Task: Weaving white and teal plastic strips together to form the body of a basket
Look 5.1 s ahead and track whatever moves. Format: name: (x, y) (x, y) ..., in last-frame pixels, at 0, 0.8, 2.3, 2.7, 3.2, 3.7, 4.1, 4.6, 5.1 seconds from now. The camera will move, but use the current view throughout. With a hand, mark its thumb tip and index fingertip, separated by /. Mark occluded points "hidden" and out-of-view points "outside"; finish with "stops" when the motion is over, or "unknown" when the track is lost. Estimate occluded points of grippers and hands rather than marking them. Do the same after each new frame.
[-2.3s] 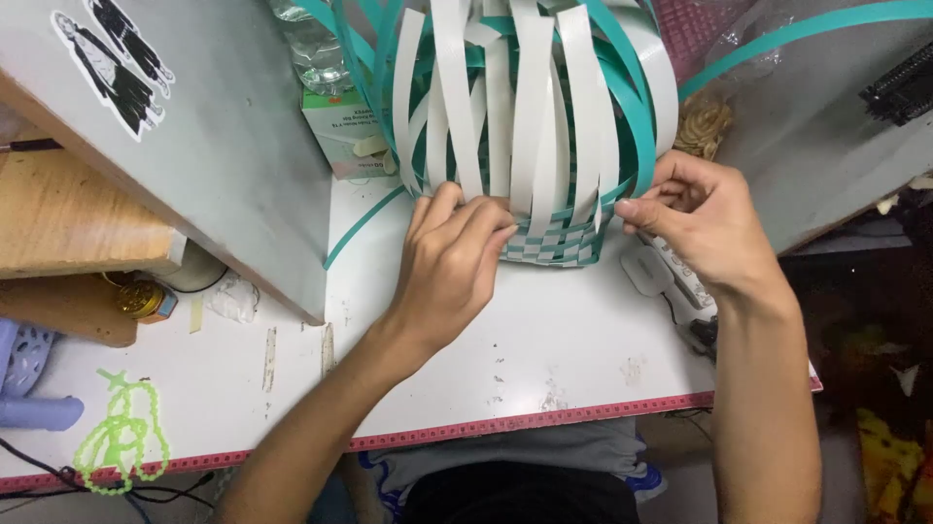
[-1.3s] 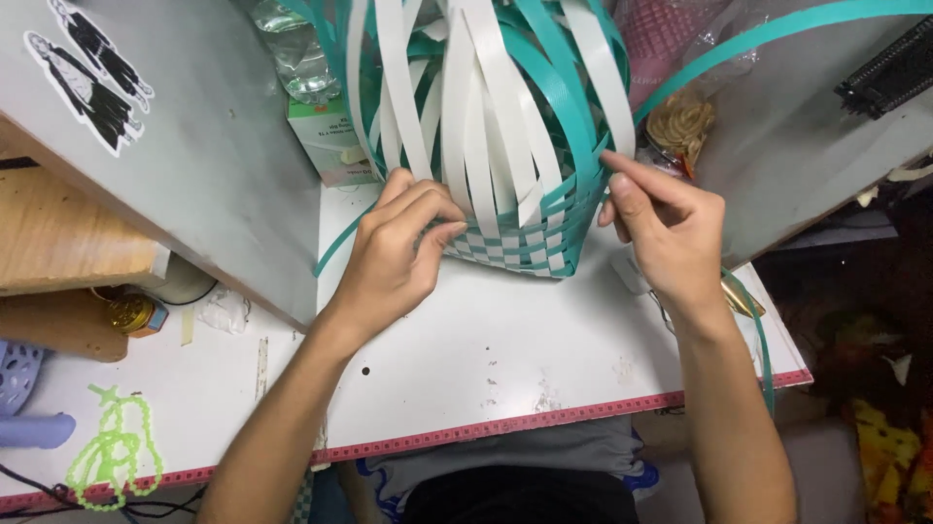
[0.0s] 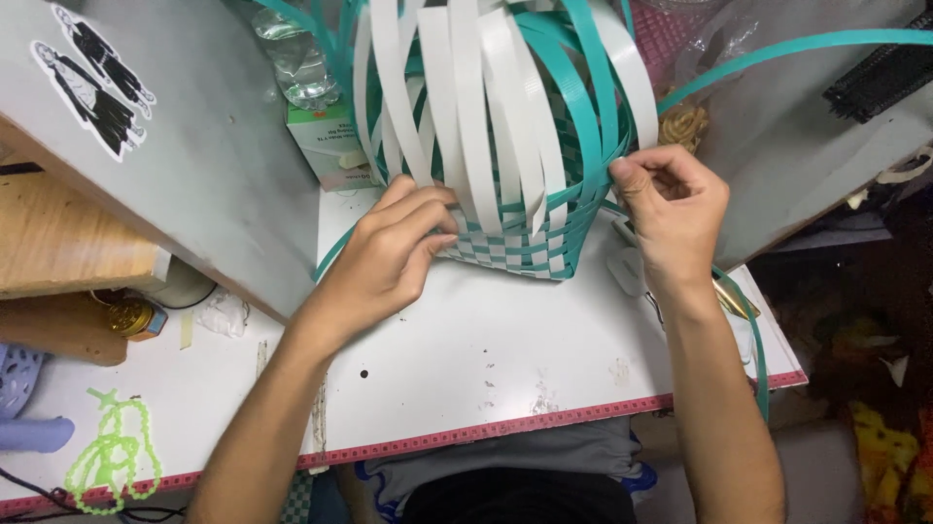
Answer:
partly woven white and teal plastic-strip basket: (493, 146) (486, 153) (501, 154) (507, 153) (504, 154) (512, 152) stops
left hand: (453, 233)/(454, 249) (453, 225)/(450, 227) (490, 244)/(478, 220) (469, 250)/(457, 224) (470, 221)/(430, 172) (462, 222)/(461, 193) (484, 223)/(468, 221) (446, 230)/(449, 234) (458, 242)/(433, 256)
right hand: (614, 155)/(621, 163) (579, 206)/(591, 183) (596, 229)/(618, 206) (593, 223)/(616, 207) (583, 216)/(608, 214) (598, 215)/(615, 214) (598, 219)/(614, 220) (612, 209)/(624, 219) (609, 208)/(622, 217)

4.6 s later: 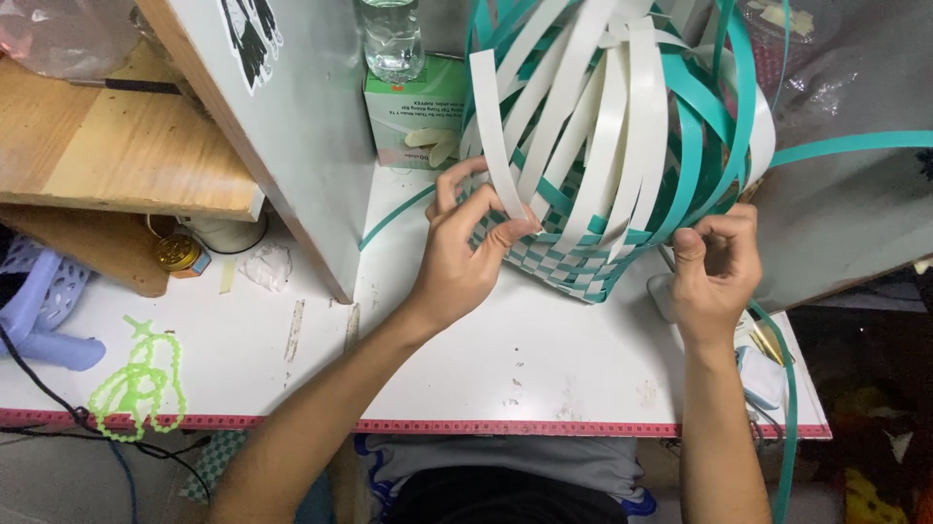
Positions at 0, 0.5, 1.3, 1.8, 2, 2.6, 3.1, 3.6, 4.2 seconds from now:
partly woven white and teal plastic-strip basket: (605, 157) (606, 156) (600, 157) (580, 148) (575, 149) (568, 150) (541, 155) (566, 157) (556, 159)
left hand: (527, 221)/(527, 226) (537, 235)/(508, 245) (495, 198)/(535, 208) (523, 227)/(537, 202) (519, 225)/(536, 203) (506, 206)/(507, 179) (556, 290)/(579, 298) (645, 230)/(614, 240) (610, 225)/(594, 252)
right hand: (690, 230)/(696, 243) (687, 229)/(694, 240) (686, 224)/(688, 222) (665, 229)/(708, 196) (677, 219)/(702, 192) (671, 221)/(740, 184) (644, 239)/(674, 206) (642, 215)/(693, 173) (653, 205)/(684, 189)

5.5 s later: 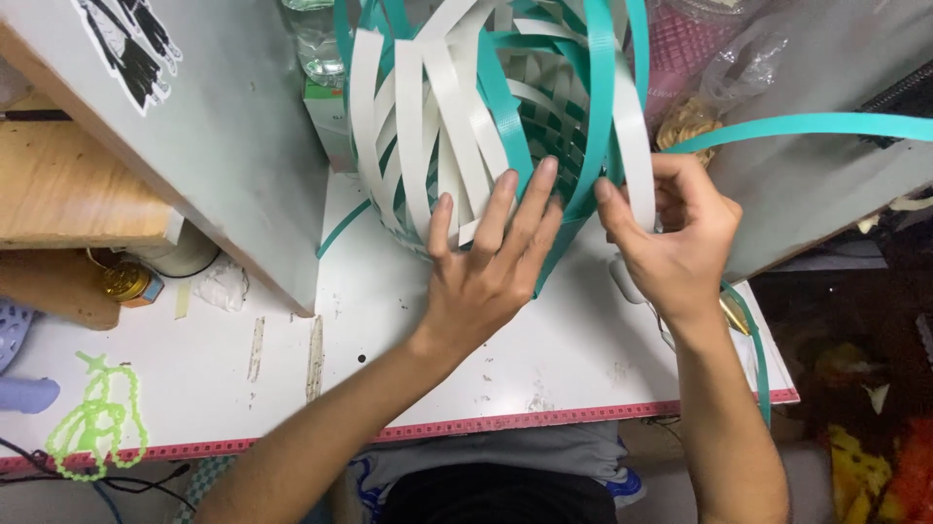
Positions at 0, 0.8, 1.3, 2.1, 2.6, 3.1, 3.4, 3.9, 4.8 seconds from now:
partly woven white and teal plastic-strip basket: (488, 153) (499, 155) (508, 141) (520, 132) (518, 133) (524, 137) (520, 139) (517, 141) (540, 134)
left hand: (559, 205)/(559, 196) (471, 226)/(474, 215) (454, 220)/(377, 147) (457, 199)/(413, 130) (447, 206)/(419, 192) (438, 208)/(455, 162) (391, 179)/(387, 145) (441, 203)/(414, 194) (534, 225)/(518, 197)
right hand: (601, 184)/(628, 182) (565, 228)/(576, 212) (569, 213)/(606, 168) (602, 191)/(629, 150) (626, 183)/(631, 167) (620, 172)/(630, 164) (627, 172)/(637, 169) (623, 164)/(645, 170) (625, 164)/(643, 167)

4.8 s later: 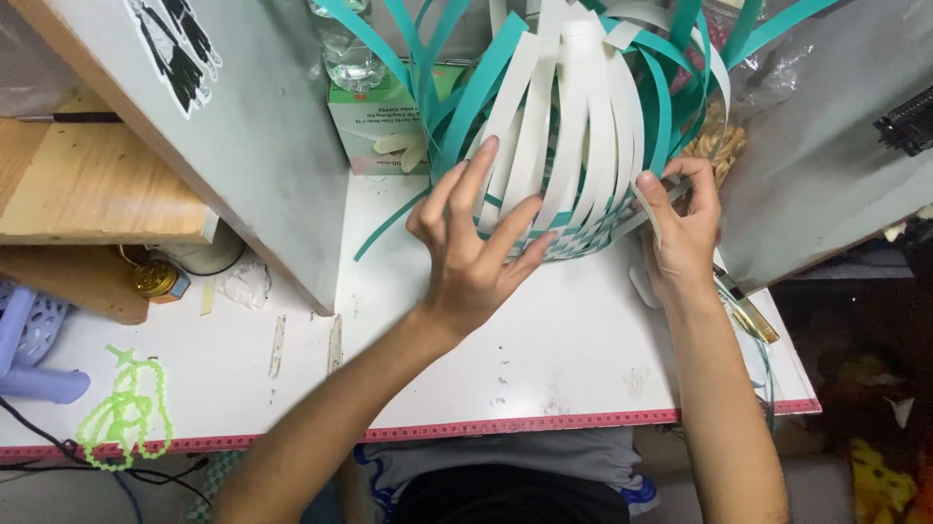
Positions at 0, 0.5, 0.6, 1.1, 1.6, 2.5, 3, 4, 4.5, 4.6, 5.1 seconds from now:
partly woven white and teal plastic-strip basket: (561, 140) (555, 140) (555, 140) (554, 140) (550, 141) (547, 139) (541, 134) (539, 132) (534, 134) stops
left hand: (556, 230)/(540, 202) (537, 229)/(539, 226) (534, 230)/(545, 223) (529, 224)/(534, 217) (523, 218)/(524, 216) (515, 197)/(508, 206) (503, 194)/(505, 199) (536, 159)/(537, 201) (509, 198)/(529, 216) (526, 204)/(533, 217) (526, 204)/(537, 215)
right hand: (646, 170)/(664, 173) (643, 175)/(662, 181) (638, 176)/(659, 183) (638, 182)/(660, 185) (641, 188)/(654, 183) (574, 214)/(586, 202) (579, 193)/(579, 188) (570, 202)/(578, 201) (606, 277)/(581, 278) (585, 318)/(566, 316) (618, 290)/(604, 330)

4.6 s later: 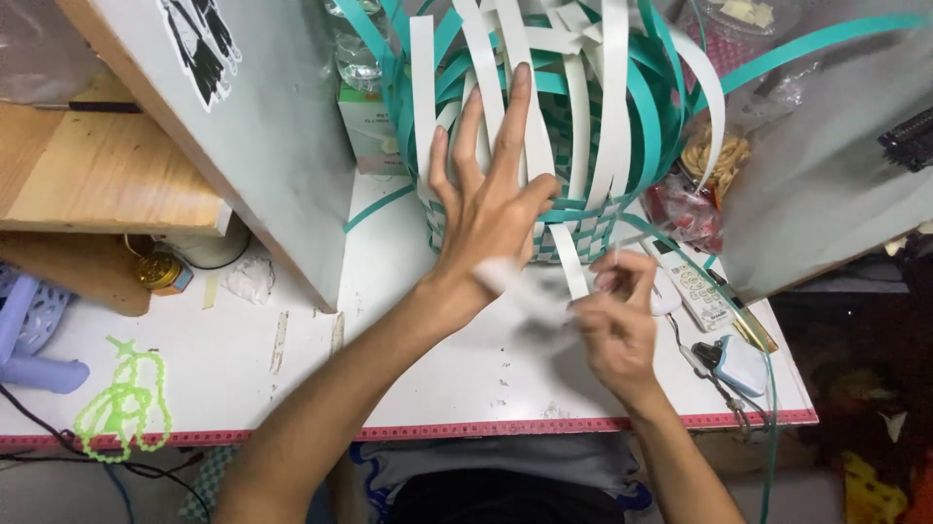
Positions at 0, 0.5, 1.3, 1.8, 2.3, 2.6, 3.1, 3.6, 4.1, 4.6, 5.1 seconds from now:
left hand: (532, 206)/(538, 219) (532, 206)/(543, 217) (535, 199)/(532, 213) (530, 204)/(529, 219) (517, 187)/(509, 198) (548, 191)/(537, 199) (555, 161)/(544, 175) (545, 152)/(535, 169) (599, 92)/(593, 106) (536, 191)/(540, 190) (545, 182)/(564, 198)
right hand: (587, 320)/(568, 318) (619, 293)/(604, 332) (567, 247)/(555, 234) (554, 230)/(558, 235) (554, 223)/(542, 235) (550, 217)/(538, 229) (597, 231)/(595, 226) (563, 218)/(553, 203) (576, 221)/(566, 225) (577, 223)/(561, 204) (597, 217)/(589, 196)

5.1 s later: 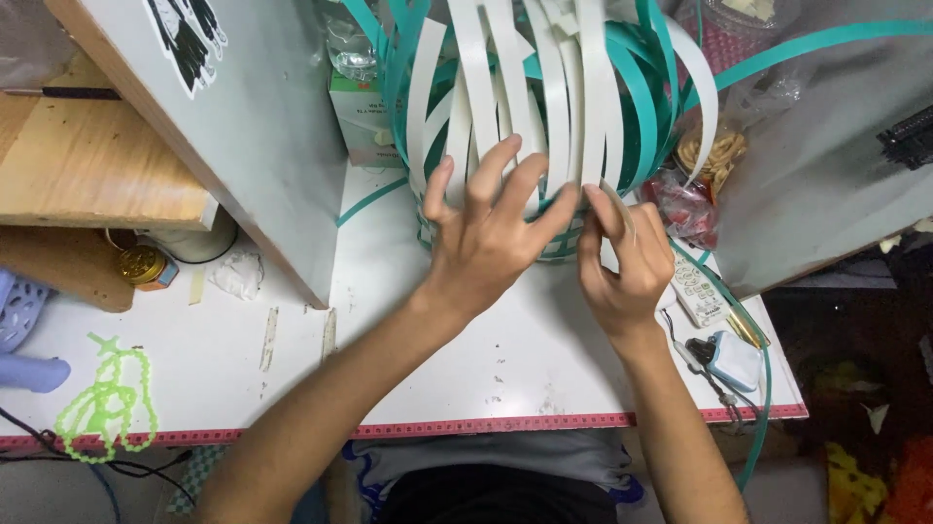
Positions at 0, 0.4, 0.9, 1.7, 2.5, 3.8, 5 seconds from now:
partly woven white and teal plastic-strip basket: (531, 131) (527, 127) (527, 131) (525, 132) (529, 131) (520, 135) (508, 128)
left hand: (548, 172)/(567, 189) (537, 177)/(550, 200) (499, 188)/(534, 195) (524, 186)/(526, 202) (536, 183)/(522, 207) (533, 195)/(511, 215) (527, 195)/(510, 217)
right hand: (600, 209)/(593, 188) (579, 220)/(588, 206) (580, 177)/(586, 190) (561, 198)/(586, 188) (545, 213)/(555, 206) (570, 228)/(581, 203) (557, 266)/(541, 321)

